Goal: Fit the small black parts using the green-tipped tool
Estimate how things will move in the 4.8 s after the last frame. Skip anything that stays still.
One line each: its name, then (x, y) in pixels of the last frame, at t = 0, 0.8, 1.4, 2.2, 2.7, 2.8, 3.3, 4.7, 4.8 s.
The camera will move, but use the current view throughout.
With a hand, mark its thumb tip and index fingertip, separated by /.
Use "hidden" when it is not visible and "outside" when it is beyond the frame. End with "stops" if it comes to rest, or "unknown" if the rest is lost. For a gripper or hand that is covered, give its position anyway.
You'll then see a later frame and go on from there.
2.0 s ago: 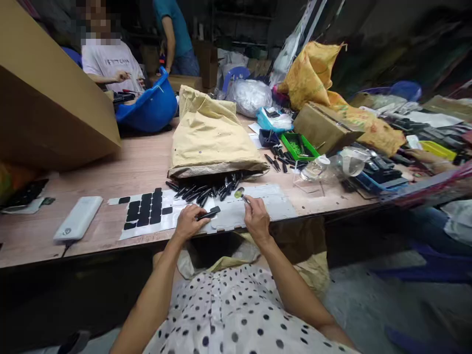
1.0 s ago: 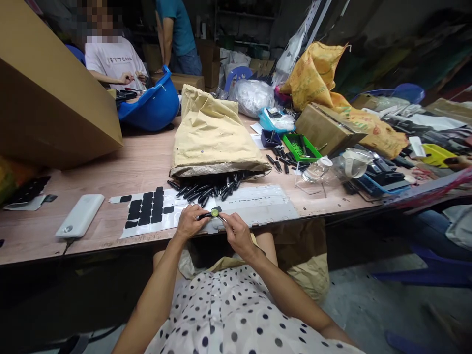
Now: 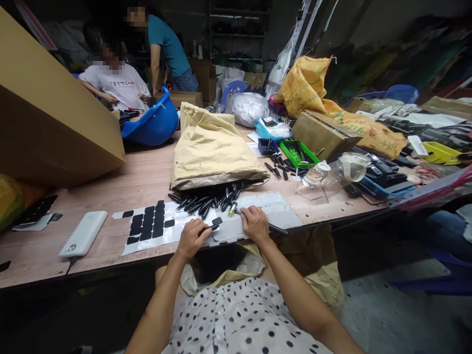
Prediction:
small green-tipped hammer: (256, 220) (255, 220) (255, 220) (237, 240) (240, 239) (242, 240) (257, 222) (254, 219) (253, 219)
black pen-shaped plastic part: (209, 229) (218, 260) hidden hidden hidden hidden hidden hidden hidden
black pen-shaped plastic part: hidden hidden (203, 207) (208, 228) (209, 227) (209, 228) (210, 228) hidden hidden
left hand: (210, 228)/(210, 232) (221, 256)/(224, 254) (205, 209)/(204, 208) (211, 229)/(211, 226) (212, 228)/(212, 226) (211, 228)/(212, 225) (212, 229)/(212, 224) (212, 266)/(217, 258) (215, 265)/(220, 260)
right hand: (243, 215)/(238, 211) (242, 215)/(238, 211) (241, 215)/(238, 212) (224, 231)/(215, 222) (227, 230)/(217, 222) (228, 230)/(218, 223) (244, 217)/(235, 213) (240, 215)/(233, 210) (240, 215)/(233, 210)

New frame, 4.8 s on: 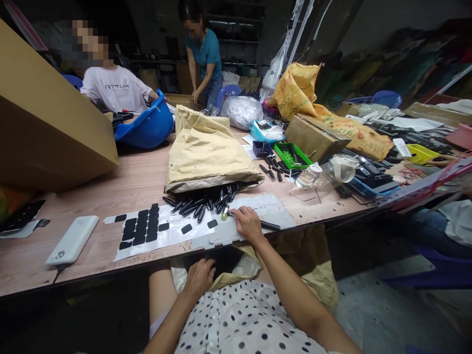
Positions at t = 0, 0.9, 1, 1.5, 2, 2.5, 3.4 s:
small green-tipped hammer: (249, 220) (250, 221) (249, 221) (249, 220) (249, 226) (231, 239) (249, 229)
left hand: (211, 268)/(216, 263) (193, 225)/(195, 220) (196, 221)/(196, 216) (197, 226)/(199, 223) (205, 230)/(205, 225) (207, 231)/(206, 229) (206, 233)/(205, 230)
right hand: (236, 216)/(229, 212) (236, 217)/(229, 212) (236, 217)/(229, 212) (236, 216)/(228, 212) (237, 216)/(228, 210) (216, 232)/(206, 224) (236, 219)/(227, 213)

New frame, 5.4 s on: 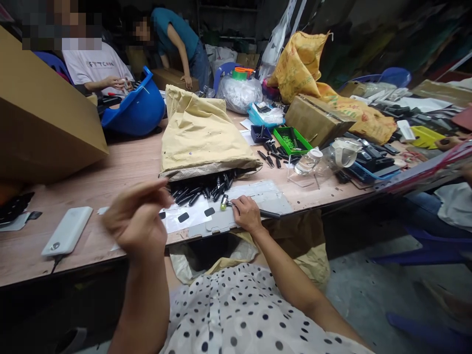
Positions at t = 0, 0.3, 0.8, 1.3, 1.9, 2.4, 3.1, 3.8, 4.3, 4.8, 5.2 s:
small green-tipped hammer: (249, 209) (249, 209) (249, 209) (249, 209) (249, 209) (243, 217) (227, 227) (248, 213) (254, 205) stops
black pen-shaped plastic part: hidden (194, 200) (201, 214) (202, 215) (202, 215) (203, 215) (201, 216) (204, 216) (202, 215) hidden hidden
right hand: (234, 207)/(230, 204) (234, 207)/(230, 204) (235, 206)/(230, 204) (235, 207)/(230, 204) (235, 206)/(230, 204) (230, 208)/(222, 202) (213, 219)/(202, 212) (235, 205)/(225, 201) (241, 204)/(232, 201) stops

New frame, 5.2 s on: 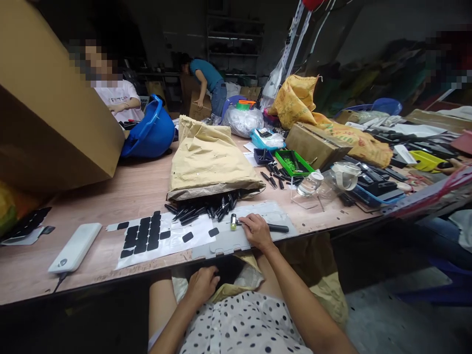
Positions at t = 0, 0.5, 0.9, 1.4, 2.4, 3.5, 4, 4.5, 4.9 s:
small green-tipped hammer: (258, 225) (259, 225) (259, 225) (259, 225) (259, 224) (234, 245) (234, 245) (246, 233) (260, 226)
left hand: (214, 278)/(218, 272) (221, 268)/(226, 265) (222, 266)/(226, 264) (218, 263)/(221, 260) (201, 232)/(200, 230) (207, 234)/(206, 231) (207, 234)/(208, 231) (207, 235)/(208, 230) (205, 233)/(207, 231)
right hand: (244, 223)/(237, 220) (244, 223)/(237, 220) (243, 223)/(237, 220) (244, 223)/(237, 221) (244, 223)/(238, 220) (220, 235)/(212, 229) (219, 234)/(211, 228) (236, 224)/(228, 218) (247, 220)/(239, 216)

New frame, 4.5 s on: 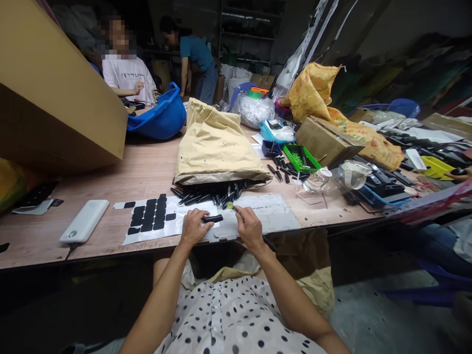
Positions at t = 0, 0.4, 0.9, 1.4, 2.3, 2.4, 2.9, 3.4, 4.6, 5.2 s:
small green-tipped hammer: (248, 222) (261, 217) (260, 217) (260, 217) (260, 217) (261, 218) (250, 229) (232, 232) (261, 219) (259, 220)
black pen-shaped plastic part: (212, 219) (210, 217) (223, 258) hidden hidden hidden hidden hidden hidden hidden
black pen-shaped plastic part: hidden hidden hidden hidden (194, 209) (204, 217) (208, 219) (206, 219) (209, 216) (218, 230)
left hand: (209, 221)/(210, 216) (207, 219)/(209, 217) (219, 259)/(223, 258) (211, 261)/(216, 254) (193, 212)/(193, 211) (201, 218)/(201, 217) (205, 222)/(206, 219) (207, 222)/(206, 221) (205, 217)/(206, 219) (212, 233)/(215, 233)
right hand: (239, 213)/(231, 206) (248, 210)/(241, 205) (247, 210)/(240, 205) (247, 210)/(240, 205) (246, 210)/(240, 205) (247, 210)/(241, 205) (240, 216)/(232, 209) (219, 223)/(209, 215) (247, 211)/(240, 205) (245, 211)/(240, 205)

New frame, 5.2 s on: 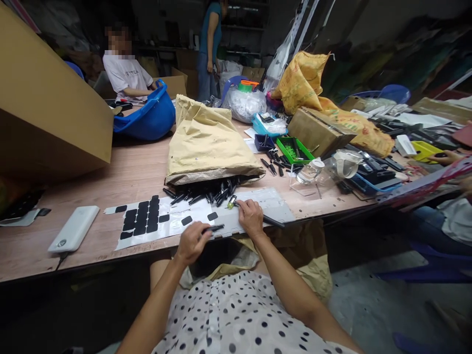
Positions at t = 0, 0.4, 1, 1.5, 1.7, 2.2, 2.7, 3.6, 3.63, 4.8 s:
small green-tipped hammer: (255, 214) (254, 213) (254, 213) (254, 213) (255, 213) (245, 219) (228, 226) (253, 216) (254, 215) (255, 209)
black pen-shaped plastic part: hidden hidden (197, 198) (200, 212) (201, 216) (202, 216) (201, 217) (203, 217) (202, 217) (217, 252)
left hand: (208, 231)/(211, 231) (212, 252)/(213, 255) (198, 200)/(197, 198) (199, 212)/(200, 211) (201, 218)/(202, 215) (203, 218)/(203, 215) (204, 218)/(203, 216) (203, 219)/(204, 215) (203, 219)/(203, 216) (216, 254)/(219, 253)
right hand: (241, 207)/(235, 201) (241, 207)/(235, 201) (241, 207)/(235, 201) (240, 207)/(235, 202) (241, 206)/(235, 201) (233, 210)/(225, 202) (214, 217)/(205, 212) (238, 211)/(229, 208) (239, 211)/(230, 209) (241, 206)/(234, 203)

